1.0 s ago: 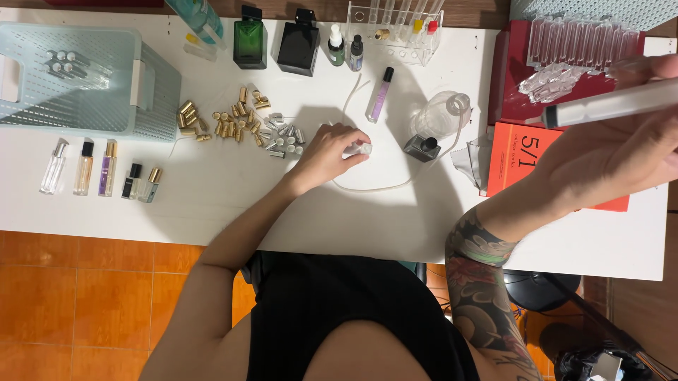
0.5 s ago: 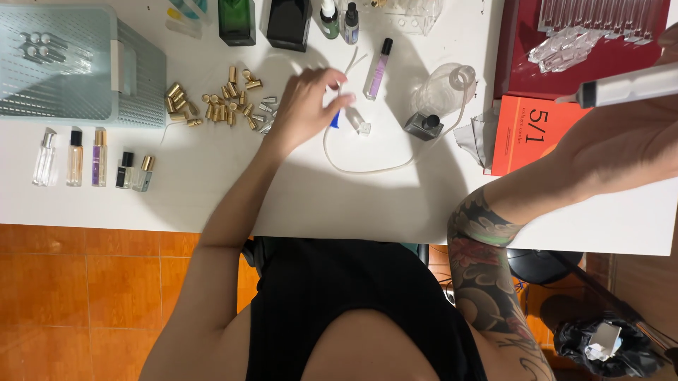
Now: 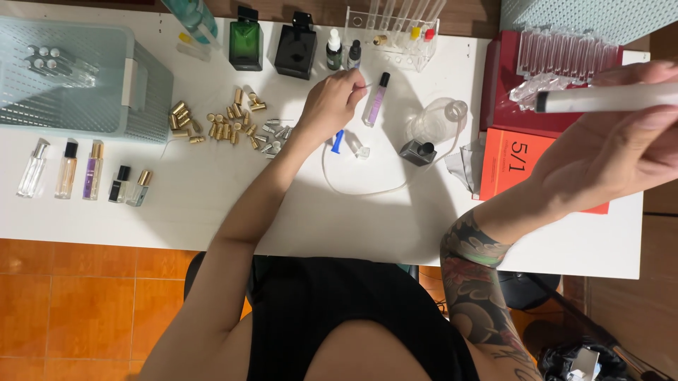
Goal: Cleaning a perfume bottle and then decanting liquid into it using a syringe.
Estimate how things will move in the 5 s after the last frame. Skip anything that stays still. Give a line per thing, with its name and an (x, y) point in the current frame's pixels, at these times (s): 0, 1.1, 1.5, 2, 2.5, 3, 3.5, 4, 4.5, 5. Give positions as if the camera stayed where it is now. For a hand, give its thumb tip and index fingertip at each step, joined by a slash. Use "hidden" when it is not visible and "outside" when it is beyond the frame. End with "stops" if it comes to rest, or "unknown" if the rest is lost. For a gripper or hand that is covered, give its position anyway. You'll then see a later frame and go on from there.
clear plastic syringe: (604, 99) (449, 114) (439, 109) (425, 108) (424, 116) (414, 126) (474, 125) (545, 119) (580, 111) (607, 128)
short clear tube with blue connector: (344, 114) (310, 122) (315, 116) (320, 115) (322, 105) (340, 105) (357, 105) (414, 87) (441, 72) (493, 80)
left hand: (364, 90)/(358, 87) (363, 112)/(364, 102) (361, 104)/(367, 90) (371, 110)/(372, 96) (365, 103)/(367, 88) (346, 99)/(359, 99) (387, 115)/(388, 85) (386, 110)/(393, 114) (385, 121)/(396, 79) (416, 184)/(429, 150)
right hand: (664, 116)/(658, 87) (441, 124)/(485, 110) (436, 115)/(444, 99) (416, 122)/(424, 91) (409, 126)/(419, 95) (397, 133)/(405, 105) (448, 129)/(460, 104) (525, 117)/(548, 91) (561, 115)/(579, 87) (598, 141)/(623, 96)

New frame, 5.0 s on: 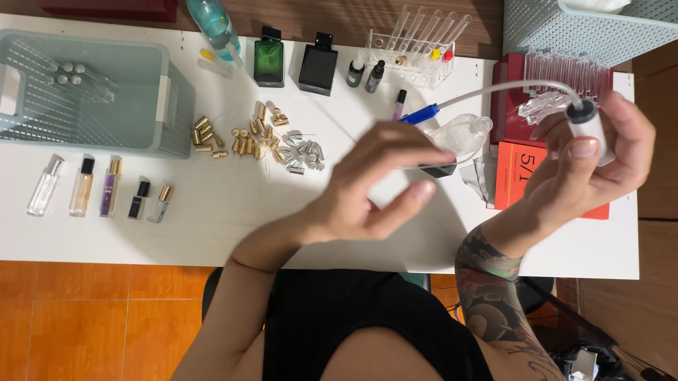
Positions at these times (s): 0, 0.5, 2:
clear plastic syringe: (589, 132) (457, 152) (365, 160)
short clear tube with blue connector: (498, 87) (394, 95) (348, 50)
left hand: (429, 182)/(442, 149) (442, 150)/(452, 149) (343, 125)/(378, 147)
right hand: (583, 143)/(600, 105) (460, 166)/(503, 129) (366, 209)/(370, 213)

